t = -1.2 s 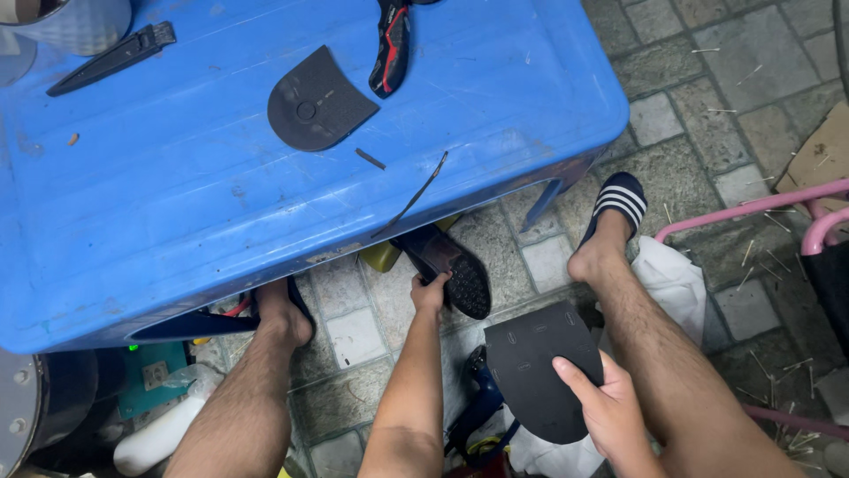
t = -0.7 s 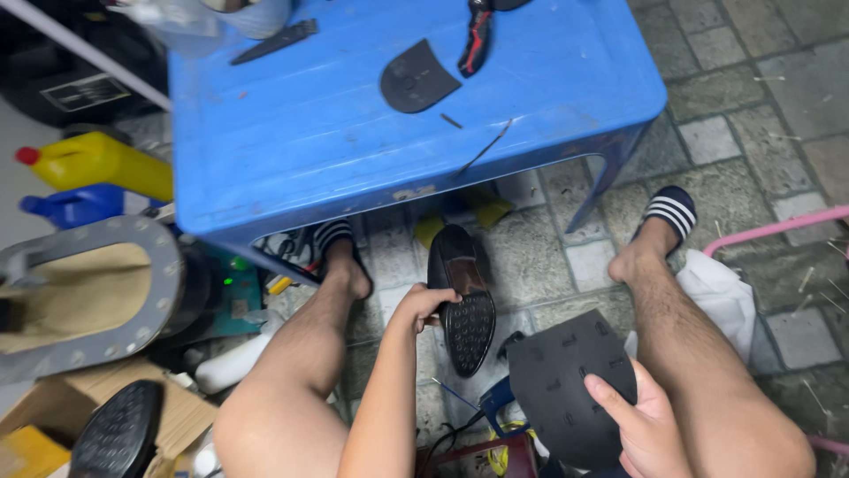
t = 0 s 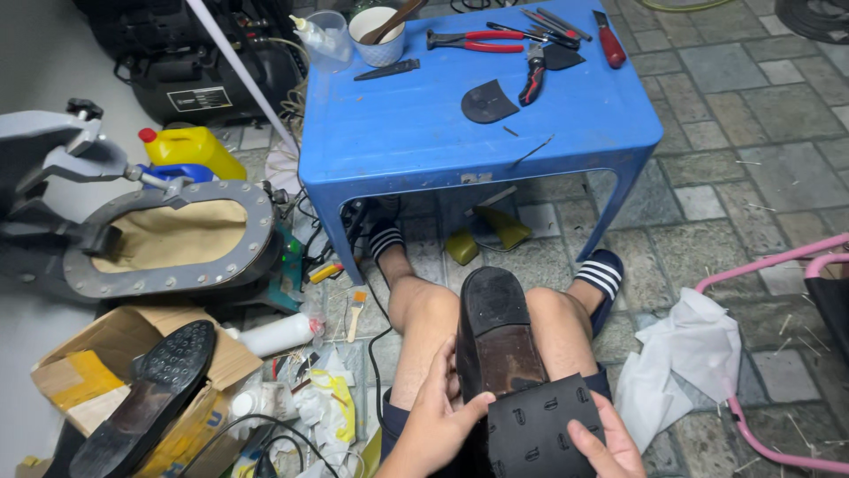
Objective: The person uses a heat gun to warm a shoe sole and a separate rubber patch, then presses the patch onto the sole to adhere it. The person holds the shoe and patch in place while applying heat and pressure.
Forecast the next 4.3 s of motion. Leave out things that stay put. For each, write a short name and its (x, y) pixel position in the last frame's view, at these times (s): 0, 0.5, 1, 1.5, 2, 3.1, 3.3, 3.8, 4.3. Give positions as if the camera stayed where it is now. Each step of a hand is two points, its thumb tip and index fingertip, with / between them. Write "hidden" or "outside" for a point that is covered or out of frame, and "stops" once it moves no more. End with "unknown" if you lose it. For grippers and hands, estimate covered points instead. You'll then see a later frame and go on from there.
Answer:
black leather shoe with brown midsole: (501, 358) (484, 369) (481, 371) (481, 373) (479, 373) (482, 372) stops
large black rubber sole patch: (544, 432) (507, 448) (506, 446) (503, 446) (500, 445) (503, 441) stops
left hand: (492, 399)/(459, 333) (448, 408)/(447, 413) (468, 440)/(471, 414) (471, 450)/(468, 427) (465, 445)/(464, 423) (470, 442)/(475, 425) stops
right hand: (574, 426)/(572, 391) (546, 437)/(538, 423) (553, 429)/(545, 419) (541, 411)/(539, 417) (535, 407)/(533, 416) (532, 400)/(533, 411) (532, 399)/(533, 410) (520, 391)/(524, 399) (525, 392)/(526, 401)

